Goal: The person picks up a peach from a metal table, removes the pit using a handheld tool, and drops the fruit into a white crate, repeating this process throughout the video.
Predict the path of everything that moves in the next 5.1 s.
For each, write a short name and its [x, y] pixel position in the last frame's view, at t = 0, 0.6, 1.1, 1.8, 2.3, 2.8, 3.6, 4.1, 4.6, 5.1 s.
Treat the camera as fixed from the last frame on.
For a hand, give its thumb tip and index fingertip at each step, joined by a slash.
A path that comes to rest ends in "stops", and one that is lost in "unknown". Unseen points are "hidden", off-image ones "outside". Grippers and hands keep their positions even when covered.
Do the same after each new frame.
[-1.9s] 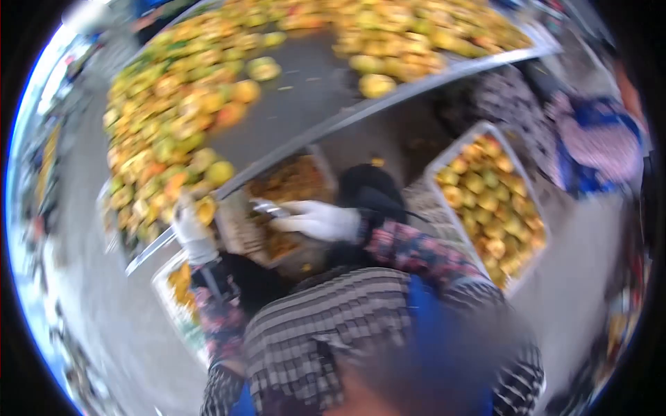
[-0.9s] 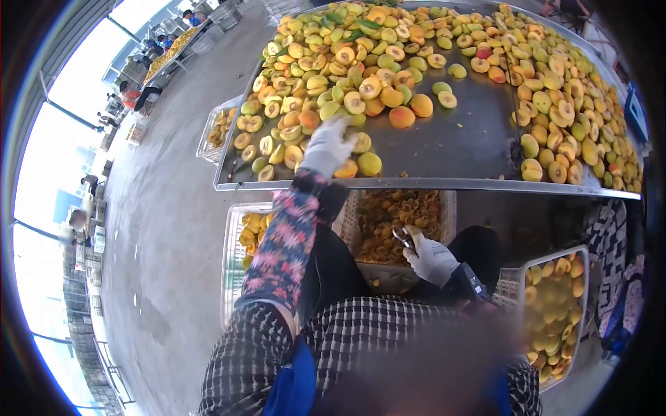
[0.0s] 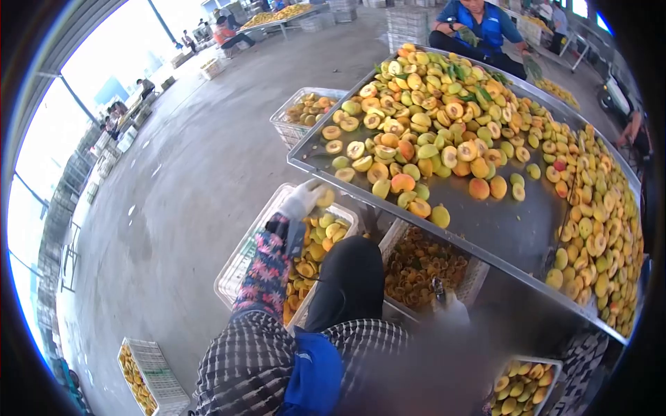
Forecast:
metal pitting tool: [438, 290] [457, 274] [466, 259] [460, 260] [457, 259] [452, 265] [449, 265] [451, 276] [452, 288] [452, 286]
yellow-green peach half: hidden [431, 213] [464, 239] [455, 245] [455, 244] [458, 246] [455, 251] [454, 262] hidden hidden
left hand: [327, 193]/[330, 183] [424, 193]/[432, 193] [457, 217]/[468, 221] [453, 215]/[466, 230] [448, 215]/[460, 227] [452, 222]/[463, 234] [450, 220]/[463, 244] [465, 229]/[460, 260] [383, 188]/[376, 189] [454, 220]/[452, 208]
right hand: [436, 303]/[443, 291] [453, 280]/[462, 267] [458, 266]/[471, 256] [455, 275]/[466, 261] [452, 273]/[465, 261] [444, 274]/[455, 265] [445, 277]/[446, 276] [449, 281]/[442, 289] [448, 299]/[457, 285] [452, 298]/[459, 282]

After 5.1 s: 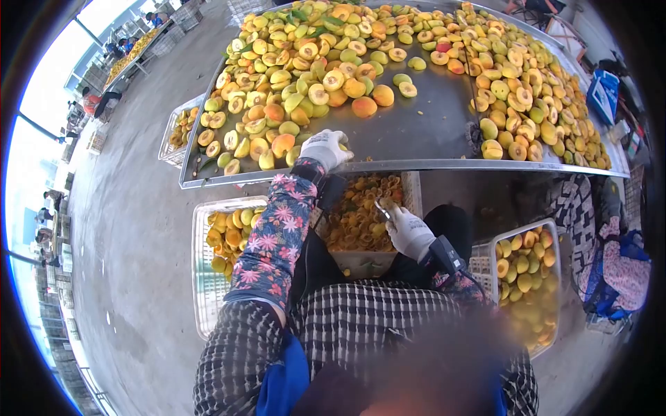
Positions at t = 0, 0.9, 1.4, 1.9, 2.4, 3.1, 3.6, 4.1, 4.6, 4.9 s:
metal pitting tool: [383, 212] [360, 185] [357, 195] [365, 199] [370, 195] [367, 210] [361, 206] [360, 204] [376, 192] [385, 217]
yellow-green peach half: [342, 148] [349, 165] [353, 178] [360, 185] [361, 177] [360, 190] [356, 187] [354, 189] [331, 184] hidden
left hand: [348, 150]/[341, 139] [322, 146]/[347, 149] [339, 146]/[361, 165] [361, 154]/[368, 175] [351, 151]/[370, 166] [352, 160]/[365, 181] [340, 160]/[360, 177] [337, 155]/[360, 174] [304, 154]/[322, 162] [248, 165]/[242, 163]
right hand: [390, 223]/[388, 204] [359, 199]/[369, 177] [362, 212]/[364, 189] [365, 216]/[369, 198] [370, 209]/[372, 195] [361, 219]/[363, 206] [360, 221]/[358, 214] [359, 216]/[357, 220] [373, 208]/[369, 211] [387, 227]/[390, 211]

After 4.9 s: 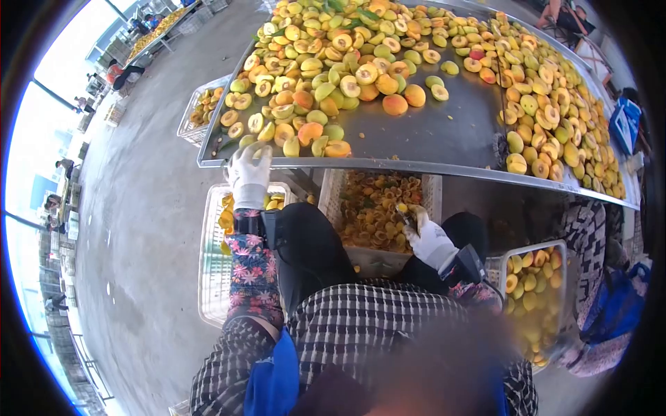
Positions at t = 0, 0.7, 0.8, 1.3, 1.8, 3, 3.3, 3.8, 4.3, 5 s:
metal pitting tool: [407, 218] [398, 220] [398, 217] [395, 170] [386, 176] [388, 187] [396, 187] [391, 192] [384, 195] [386, 197]
orange peach half: [337, 150] [349, 146] [352, 145] [368, 146] [375, 160] [381, 175] [376, 173] [379, 177] [375, 179] [383, 184]
left hand: [272, 150]/[266, 148] [351, 150]/[342, 134] [356, 149]/[349, 133] [343, 125]/[367, 117] [347, 133]/[383, 138] [363, 153]/[387, 155] [353, 150]/[379, 153] [352, 155]/[381, 159] [353, 158]/[379, 161] [381, 150]/[394, 172]
right hand: [407, 229]/[412, 213] [401, 230]/[403, 209] [399, 227]/[402, 207] [397, 192]/[403, 167] [390, 192]/[397, 173] [386, 196]/[392, 174] [392, 207]/[400, 194] [390, 203]/[400, 191] [381, 210]/[382, 202] [386, 208]/[378, 213]

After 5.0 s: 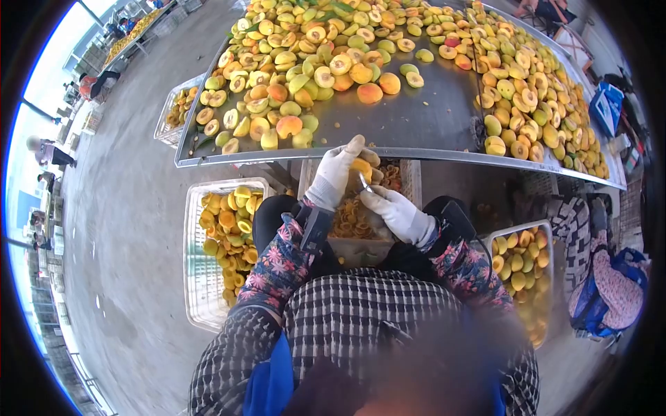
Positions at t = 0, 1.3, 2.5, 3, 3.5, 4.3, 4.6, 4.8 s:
metal pitting tool: [364, 183] [390, 194] [359, 159] [361, 176] [369, 189] [387, 185] [384, 200] [374, 202]
orange peach half: [360, 170] [304, 163] hidden hidden hidden hidden hidden hidden
red-orange peach half: [289, 127] [289, 127] [346, 142] [355, 157] [361, 170] [336, 162] hidden hidden
left hand: [357, 136]/[371, 158] [284, 132]/[303, 140] [315, 120]/[340, 118] [327, 132]/[350, 134] [342, 131]/[371, 154] [317, 132]/[331, 139] [246, 144]/[236, 137] [285, 136]/[271, 126]
right hand: [365, 194]/[357, 199] [390, 210]/[393, 204] [363, 176]/[370, 157] [365, 195]/[373, 180] [369, 201]/[372, 190] [391, 199]/[385, 208] [385, 216]/[391, 207] [377, 217]/[383, 206]

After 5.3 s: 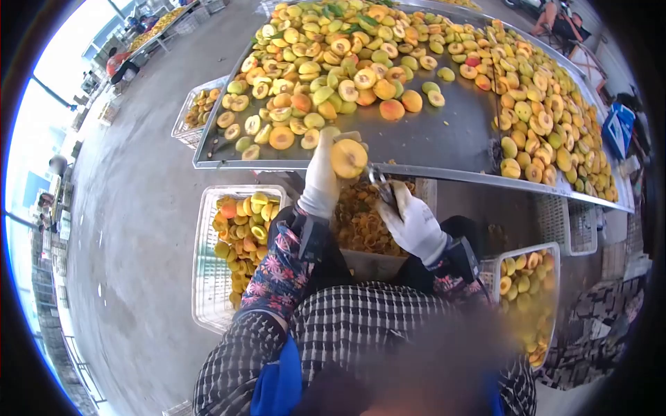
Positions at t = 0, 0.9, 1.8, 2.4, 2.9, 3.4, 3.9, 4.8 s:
metal pitting tool: [381, 185] [379, 197] [384, 195] [383, 200] [380, 198] [377, 200] [375, 197] [375, 192]
yellow peach half: [349, 158] [372, 183] [376, 180] [373, 184] [377, 182] [375, 179] [367, 178] [367, 173]
left hand: [324, 131]/[354, 135] [352, 148]/[376, 163] [356, 151]/[379, 163] [356, 155]/[377, 165] [353, 154]/[379, 167] [353, 154]/[375, 165] [346, 157]/[366, 164] [339, 153]/[363, 156]
right hand: [380, 204]/[386, 186] [387, 211]/[393, 198] [389, 209]/[395, 196] [386, 214]/[392, 198] [381, 216]/[390, 202] [377, 215]/[385, 200] [377, 216]/[384, 197] [372, 204]/[378, 189]

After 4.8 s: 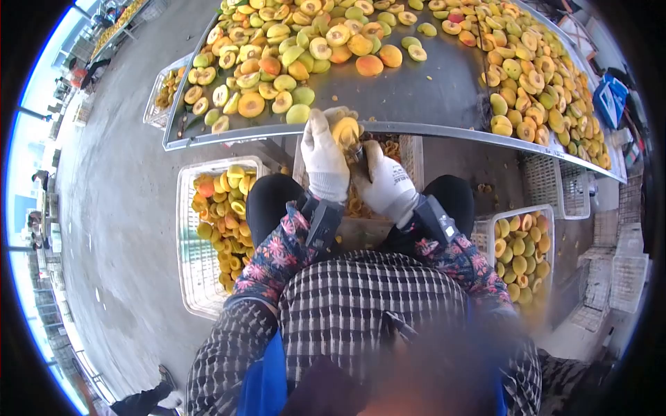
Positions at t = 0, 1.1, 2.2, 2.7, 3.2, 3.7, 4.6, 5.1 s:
metal pitting tool: [357, 154] [361, 166] [373, 171] [365, 184] [364, 146] [358, 157] [370, 160] [391, 185]
yellow peach half: [347, 132] [355, 149] [302, 147] hidden hidden hidden hidden hidden
green peach half: [298, 114] [298, 114] [298, 114] [303, 96] [324, 116] [349, 135] [363, 141] [315, 124]
left hand: [314, 112]/[341, 114] [339, 114]/[358, 131] [285, 114]/[303, 123] [315, 109]/[298, 99] [294, 88]/[328, 88] [323, 108]/[352, 113] [353, 101]/[368, 121] [308, 99]/[311, 103]
right hand: [355, 167]/[361, 151] [358, 184]/[351, 169] [375, 197]/[364, 190] [370, 201]/[373, 190] [366, 173]/[373, 151] [362, 174]/[367, 156] [372, 176]/[372, 179] [393, 197]/[401, 187]

